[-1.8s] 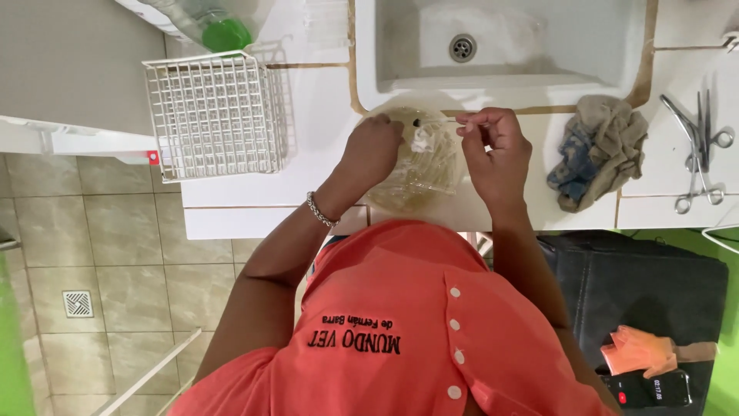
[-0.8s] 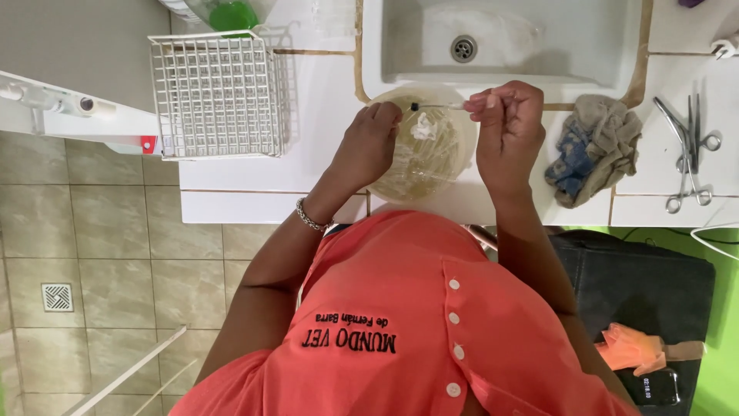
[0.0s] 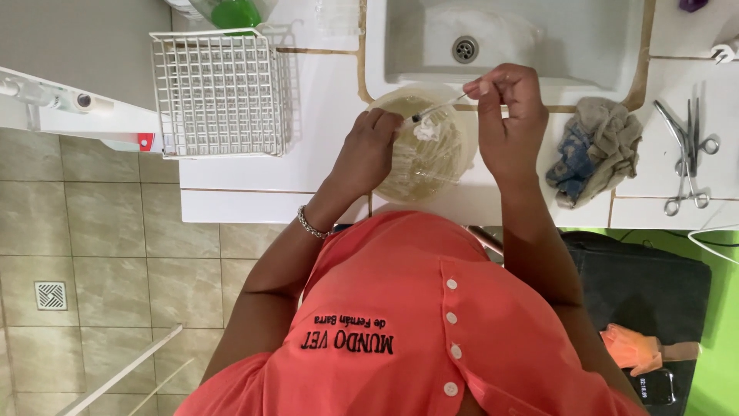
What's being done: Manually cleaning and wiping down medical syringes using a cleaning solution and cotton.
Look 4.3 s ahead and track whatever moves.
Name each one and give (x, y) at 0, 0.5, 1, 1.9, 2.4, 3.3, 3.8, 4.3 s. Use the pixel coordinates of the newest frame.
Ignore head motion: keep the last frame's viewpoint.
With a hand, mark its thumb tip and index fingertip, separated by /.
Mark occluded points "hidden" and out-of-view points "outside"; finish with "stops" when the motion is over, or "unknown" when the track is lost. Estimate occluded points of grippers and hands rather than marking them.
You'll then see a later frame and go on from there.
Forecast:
thin wire tube brush with dark tip: (443, 104) (435, 112) (431, 112) hidden hidden hidden hidden (429, 97)
white cotton wad: (425, 129) (425, 129) (425, 129) (415, 109) (408, 98) (427, 122) (439, 116) (415, 126)
clear plastic syringe tube: (400, 125) (398, 128) (391, 130) (377, 124) (381, 114) (397, 105) (376, 28) outside
left hand: (387, 132)/(400, 125) (387, 132)/(402, 125) (375, 137)/(392, 125) (371, 130)/(373, 112) (377, 123)/(376, 93) (393, 100)/(396, 98) (429, 118)/(444, 106) outside
right hand: (489, 83)/(489, 81) (474, 89)/(475, 87) (476, 86)/(479, 85) (424, 119)/(426, 110) (415, 109)/(410, 80) (427, 127)/(428, 120) (424, 138)/(424, 132) (427, 141)/(425, 125)

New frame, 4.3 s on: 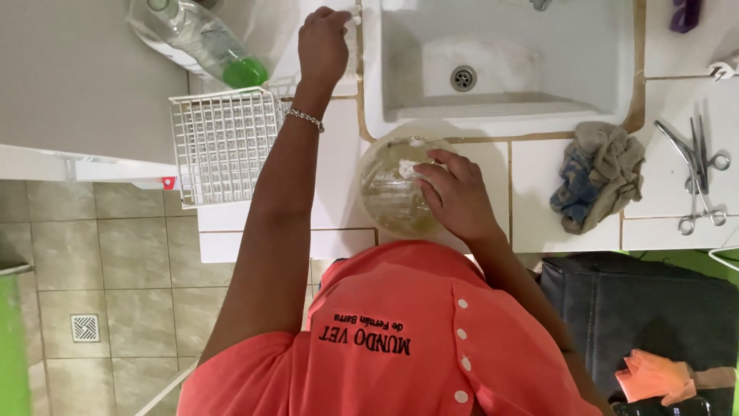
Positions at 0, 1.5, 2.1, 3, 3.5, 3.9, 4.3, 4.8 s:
thin wire tube brush with dark tip: (421, 142) (424, 151) (444, 158) (434, 166) (435, 165) (428, 164) (429, 149) (427, 154)
clear plastic syringe tube: hidden hidden (403, 156) (409, 169) (402, 173) (401, 172) (384, 159) (385, 162)
left hand: (336, 30)/(348, 15) (383, 171)/(382, 172) (399, 163)/(403, 153) (410, 174)/(416, 162) (401, 177)/(409, 164) (401, 176)/(408, 164) (387, 170)/(384, 158) (381, 176)/(385, 157)
right hand: (422, 183)/(419, 168) (429, 157)/(426, 153) (494, 152)/(491, 148) (460, 154)/(457, 152) (477, 150)/(473, 148) (464, 147)/(461, 144) (469, 134)/(480, 137) (428, 163)/(433, 152)

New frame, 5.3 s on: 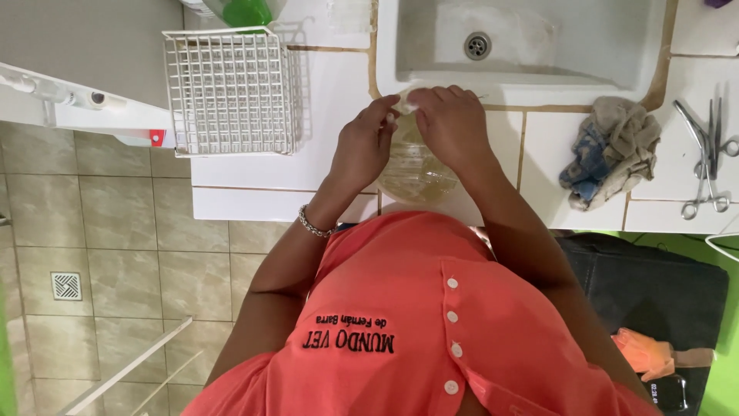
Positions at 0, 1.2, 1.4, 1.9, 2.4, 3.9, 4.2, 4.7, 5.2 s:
thin wire tube brush with dark tip: hidden hidden hidden hidden (435, 108) (458, 113) (468, 118) (443, 137) (448, 135)
white cotton wad: (406, 103) (431, 122) (433, 139) (434, 127) (434, 113) (434, 120) stops
clear plastic syringe tube: (396, 112) (412, 104) (414, 106) (376, 28) outside hidden hidden hidden hidden
clear plastic syringe tube: hidden hidden hidden hidden hidden hidden (410, 129) (424, 140) (427, 137)
left hand: (390, 124)/(396, 99) (410, 107)/(421, 85) (413, 109)/(423, 96) (422, 122)/(422, 120) outside (407, 145)/(409, 139) (408, 133)/(413, 125) (421, 141)/(432, 132) (427, 143)/(433, 132)
right hand: (419, 111)/(416, 101) (434, 119)/(434, 116) (437, 138)/(434, 131) (434, 132)/(436, 118) (444, 134)/(441, 122) (478, 120)/(481, 114) (515, 122)/(520, 117) (461, 131)/(461, 130) (468, 131)/(471, 129)

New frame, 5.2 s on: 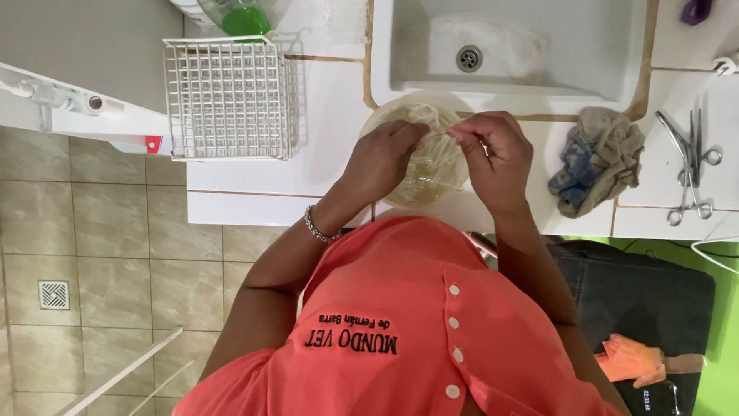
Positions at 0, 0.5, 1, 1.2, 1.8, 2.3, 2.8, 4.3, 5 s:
thin wire tube brush with dark tip: (439, 132) (451, 144) (417, 127) (417, 127) (417, 127) (417, 127) hidden (426, 143) (449, 135)
white cotton wad: (424, 113) (424, 113) (411, 109) (412, 113) (419, 127) (432, 134) (399, 147) (406, 135) hidden
clear plastic syringe tube: (419, 136) (395, 128) (389, 151) (391, 146) (415, 136) (415, 136) (419, 72) hidden hidden
left hand: (419, 142)/(425, 132) (397, 135)/(395, 126) (384, 153)/(398, 139) (391, 154)/(403, 137) (410, 138)/(416, 143) (415, 144)/(423, 135) (413, 76)/(428, 54) (391, 141)/(398, 131) (420, 150)/(414, 139)
right hand: (457, 128)/(461, 126) (475, 147)/(477, 146) (418, 122)/(408, 118) (412, 117)/(409, 118) (425, 123)/(418, 120) (435, 136)/(433, 137) (413, 161)/(417, 146) (438, 162)/(447, 152) (469, 155)/(473, 153)

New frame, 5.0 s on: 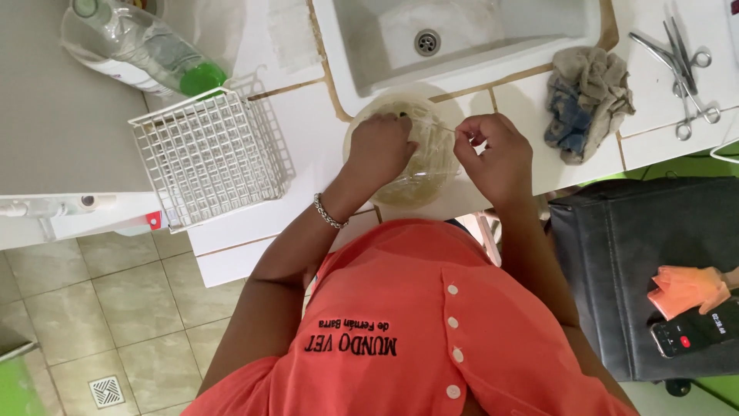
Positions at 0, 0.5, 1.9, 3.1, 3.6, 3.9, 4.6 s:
thin wire tube brush with dark tip: (434, 124) (450, 117) (433, 104) (422, 116) (434, 108) (427, 119) (415, 111)
clear plastic syringe tube: hidden hidden (388, 119) (391, 125) (388, 123) (388, 129) (386, 98)
left hand: (410, 147)/(400, 138) (422, 152)/(413, 146) (386, 126)/(392, 116) (389, 129)/(397, 119) (380, 127)/(390, 116) (379, 137)/(385, 125) (381, 96)/(384, 93)
right hand: (460, 136)/(464, 133) (486, 118)/(484, 115) (482, 95)/(477, 95) (460, 100)/(455, 105) (484, 92)/(479, 98) (458, 106)/(454, 108) (444, 123)/(444, 120)

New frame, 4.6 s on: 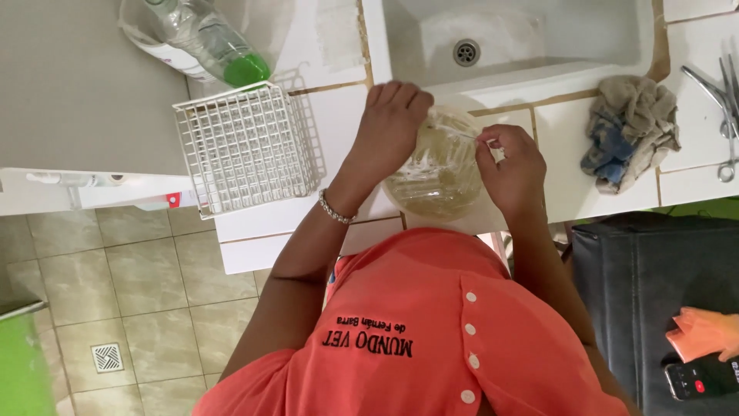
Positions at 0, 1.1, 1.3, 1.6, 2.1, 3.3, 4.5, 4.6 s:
thin wire tube brush with dark tip: (455, 128) (452, 128) (461, 134) (483, 133) (489, 133) (468, 142) (460, 159) (470, 155)
clear plastic syringe tube: hidden hidden hidden hidden hidden (425, 146) (435, 161) (426, 159)
left hand: (424, 110)/(427, 107) (379, 33)/(380, 23) (421, 156)/(425, 150) (434, 142)/(429, 137) (443, 153)/(437, 146) (418, 150)/(416, 142) (433, 162)/(438, 151) (426, 161)/(434, 150)
right hand: (483, 143)/(485, 141) (485, 146)/(483, 141) (494, 145)/(487, 140) (509, 146)/(507, 138) (513, 144)/(506, 137) (509, 137)/(498, 134) (496, 155)/(492, 154) (524, 146)/(517, 144)

